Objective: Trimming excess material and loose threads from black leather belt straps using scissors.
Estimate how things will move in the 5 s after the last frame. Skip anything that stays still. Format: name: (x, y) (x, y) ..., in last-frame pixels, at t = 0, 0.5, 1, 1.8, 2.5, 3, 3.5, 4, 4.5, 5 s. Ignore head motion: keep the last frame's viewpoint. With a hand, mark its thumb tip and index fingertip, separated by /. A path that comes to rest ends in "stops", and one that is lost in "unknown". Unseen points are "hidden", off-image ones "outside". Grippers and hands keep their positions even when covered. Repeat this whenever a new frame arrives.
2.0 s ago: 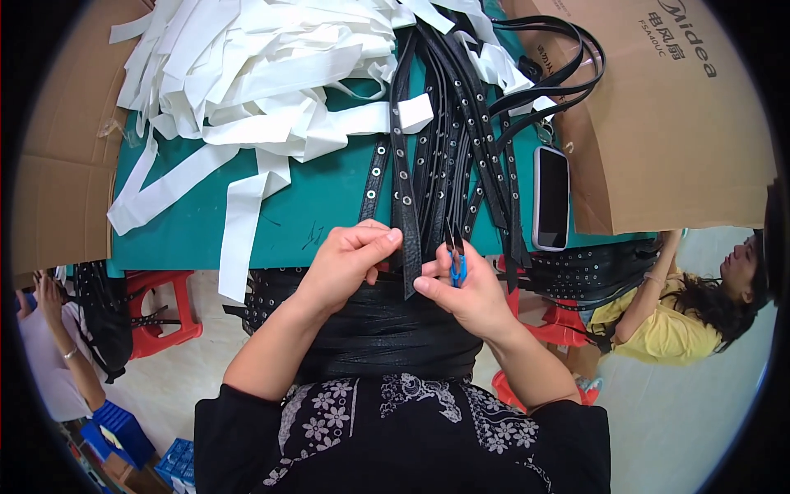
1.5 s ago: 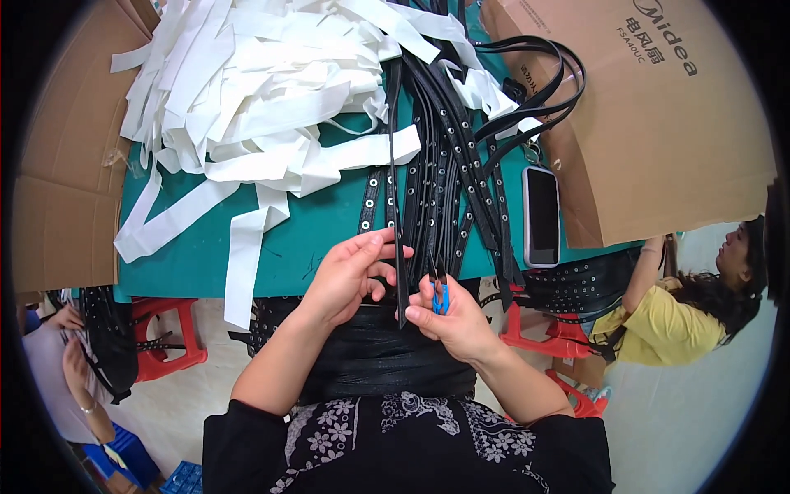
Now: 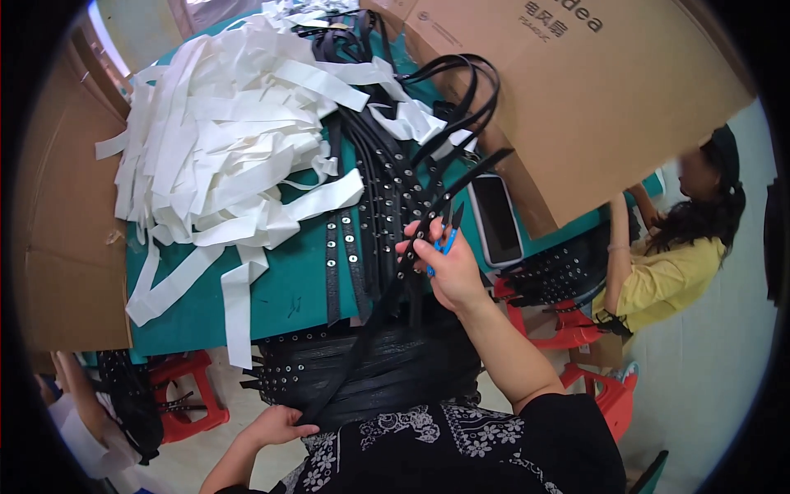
blue-handled thread snips: (448, 237) (535, 341) (464, 282) (437, 197) (392, 264) (372, 271) (407, 333) (407, 336) (408, 327) (407, 325)
black leather strap with eyelets: (393, 294) (434, 385) (394, 382) hidden hidden hidden hidden hidden hidden hidden
black leather strap with eyelets: hidden hidden (393, 167) (390, 176) (346, 216) (338, 233) (352, 237) (343, 235) (334, 237) (333, 237)
left hand: (316, 433)/(290, 432) (363, 412)/(373, 390) (382, 382)/(376, 364) (362, 358)/(357, 356) (358, 322)/(383, 308) (345, 313)/(361, 318) (369, 304)/(382, 314) (373, 294)/(385, 299) (370, 285)/(381, 286) (368, 285)/(381, 293)
right hand: (418, 245)/(434, 239) (530, 345)/(539, 347) (448, 281)/(461, 281) (416, 221)/(434, 215) (366, 281)/(379, 274) (352, 291)/(369, 281) (409, 348)/(417, 326) (404, 347)/(415, 328) (399, 336)/(413, 321) (400, 331)/(412, 323)

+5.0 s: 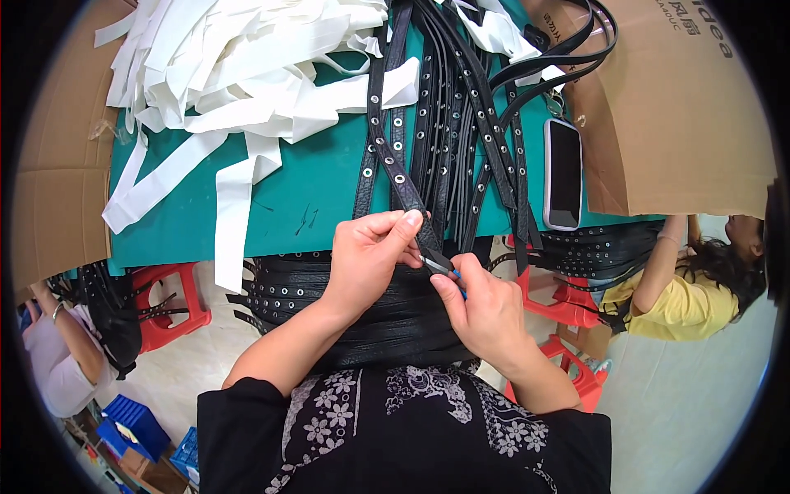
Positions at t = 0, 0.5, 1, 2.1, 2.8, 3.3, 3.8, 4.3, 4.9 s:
blue-handled thread snips: (449, 274) (448, 270) (448, 269) (474, 250) (461, 254) (453, 252) (458, 254) (463, 247) (452, 265)
black leather strap with eyelets: (380, 142) (372, 142) (372, 143) (383, 125) (408, 136) (411, 136) (415, 142) (418, 138) (409, 135)
left hand: (415, 213)/(426, 227) (410, 208)/(425, 212) (410, 209)/(425, 212) (410, 213)/(435, 201) (421, 226)/(412, 229) (420, 223)/(414, 228) (421, 228)/(414, 232) (423, 224)/(413, 230) (411, 215)/(432, 232)
right hand: (439, 280)/(454, 272) (435, 273)/(453, 266) (438, 271)/(455, 270) (455, 262)/(461, 259) (464, 265)/(474, 251) (454, 264)/(466, 247) (460, 262)/(471, 242) (464, 253)/(473, 238) (428, 280)/(428, 268)

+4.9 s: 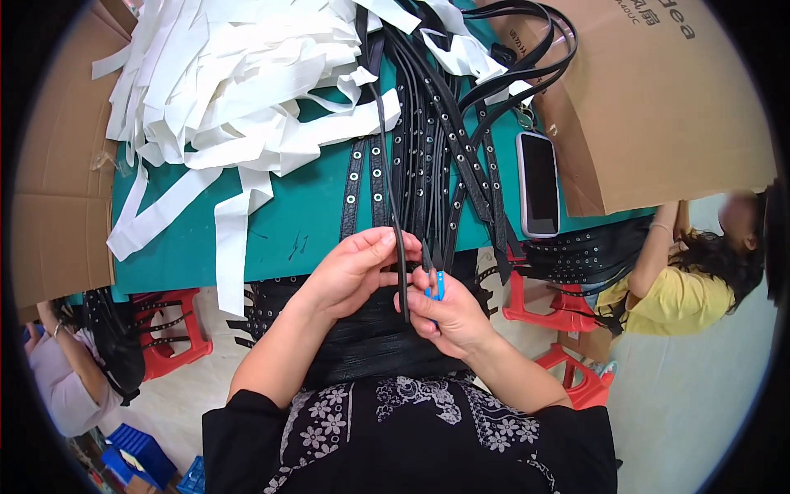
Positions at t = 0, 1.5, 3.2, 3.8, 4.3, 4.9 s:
blue-handled thread snips: (433, 278) (523, 218) (423, 251) (386, 250) (384, 253) (385, 243)
black leather strap with eyelets: (385, 161) (450, 288) hidden hidden hidden hidden
black leather strap with eyelets: hidden hidden (372, 162) (384, 157) (384, 149) (393, 140)
left hand: (391, 234)/(412, 248) (295, 368)/(309, 365) (355, 267)/(354, 261) (352, 266)/(360, 264) (353, 263)/(360, 267) (353, 263)/(356, 259)
right hand: (411, 293)/(411, 283) (503, 206)/(516, 209) (406, 266)/(422, 245) (394, 258)/(405, 233) (393, 262)/(408, 238) (396, 251)/(412, 230)

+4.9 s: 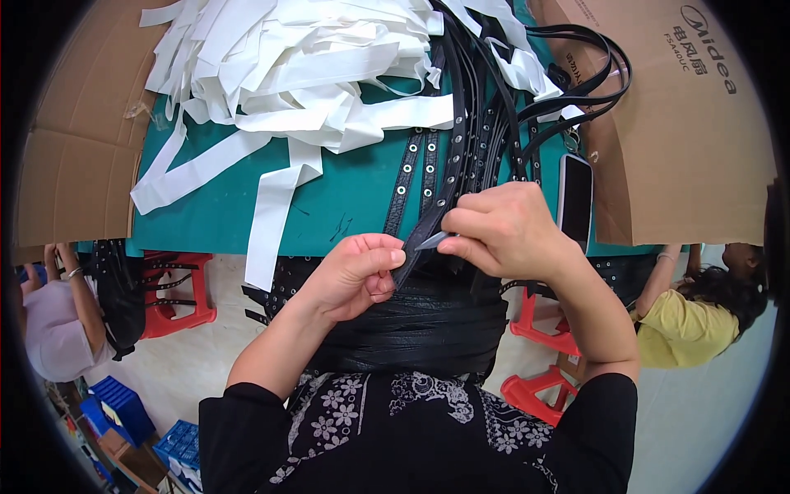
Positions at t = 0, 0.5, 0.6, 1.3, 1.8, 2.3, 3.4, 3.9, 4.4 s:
blue-handled thread snips: (437, 240) (439, 243) (438, 244) (491, 212) (473, 272) (476, 287) (459, 288) (459, 283) (463, 280)
black leather strap with eyelets: (458, 142) (458, 141) (458, 142) (470, 145) (483, 167) (451, 158) (433, 161) (431, 158) (432, 155)
left hand: (400, 254)/(403, 250) (402, 249)/(410, 254) (403, 251)/(407, 252) (413, 246)/(420, 250) (444, 264)/(453, 272) (442, 244)/(456, 262) (439, 234)/(450, 253) (441, 232)/(449, 256) (443, 229)/(451, 253)
right hand: (447, 249)/(464, 231) (451, 252)/(467, 233) (450, 253)/(467, 234) (485, 229)/(492, 208) (459, 274)/(450, 291) (448, 293)/(453, 288) (463, 302)/(474, 280) (469, 293)/(478, 274) (471, 292)/(481, 274)

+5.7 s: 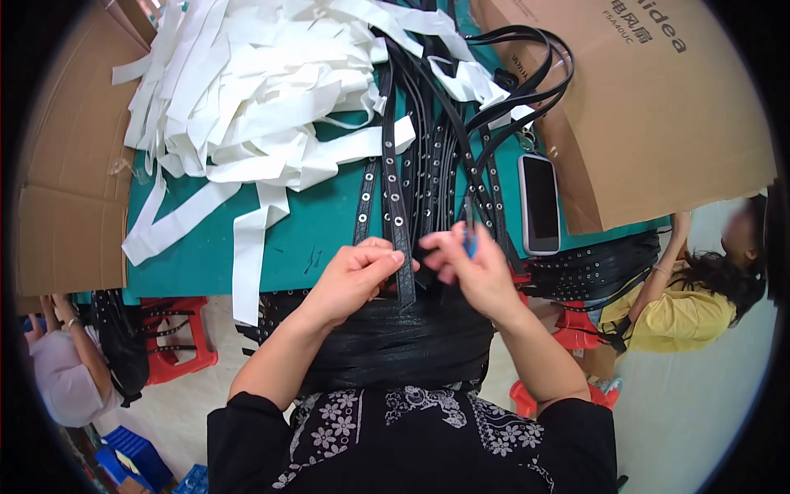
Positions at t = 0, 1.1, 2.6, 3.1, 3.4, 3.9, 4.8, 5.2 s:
blue-handled thread snips: (469, 237) (464, 225) (508, 169) (555, 60) (509, 93) (426, 160) (462, 230) (465, 255)
black leather strap with eyelets: (390, 161) (432, 199) hidden hidden hidden hidden hidden hidden
black leather strap with eyelets: (553, 94) (553, 94) (553, 94) (529, 50) (495, 38) (408, 92) (463, 149) (474, 166)
left hand: (400, 256)/(413, 270) (363, 311)/(363, 278) (462, 378)/(469, 361) (425, 285)/(431, 271) (461, 180)/(448, 127) (368, 267)/(392, 249) (418, 322)/(400, 278) (404, 294)/(412, 284)
right hand: (445, 235)/(451, 239) (430, 220)/(452, 227) (494, 176)/(506, 176) (527, 47)/(535, 52) outside (396, 160)/(407, 188) (434, 234)/(430, 219) (460, 268)/(463, 245)

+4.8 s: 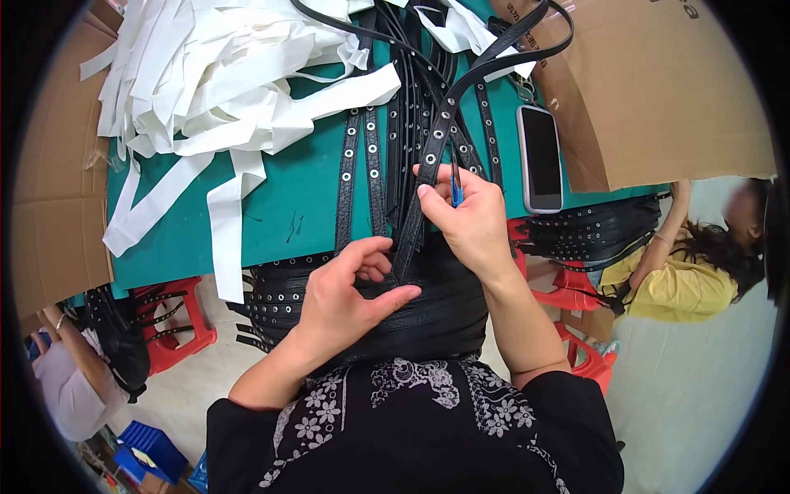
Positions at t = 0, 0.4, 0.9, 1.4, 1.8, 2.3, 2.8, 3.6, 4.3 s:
blue-handled thread snips: (456, 185) (460, 213) (428, 235) (421, 237) (423, 234) (418, 224) (417, 224) (418, 233) (415, 225)
black leather strap with eyelets: (454, 96) (467, 115) (474, 125) (484, 126) (505, 130) (512, 121) stops
left hand: (410, 289)/(388, 242) (394, 259)/(401, 248) (389, 258)/(398, 253) (387, 257)/(396, 254) (386, 258)/(398, 255) (374, 248)/(389, 247) (376, 250)/(392, 247) (381, 259)/(394, 256) (376, 253)/(390, 250)
right hand: (425, 191)/(419, 175) (455, 228)/(457, 202) (435, 250)/(443, 221) (430, 247)/(439, 223) (433, 245)/(442, 219) (432, 234)/(438, 211) (427, 232)/(438, 214) (431, 239)/(441, 217) (428, 233)/(438, 212)

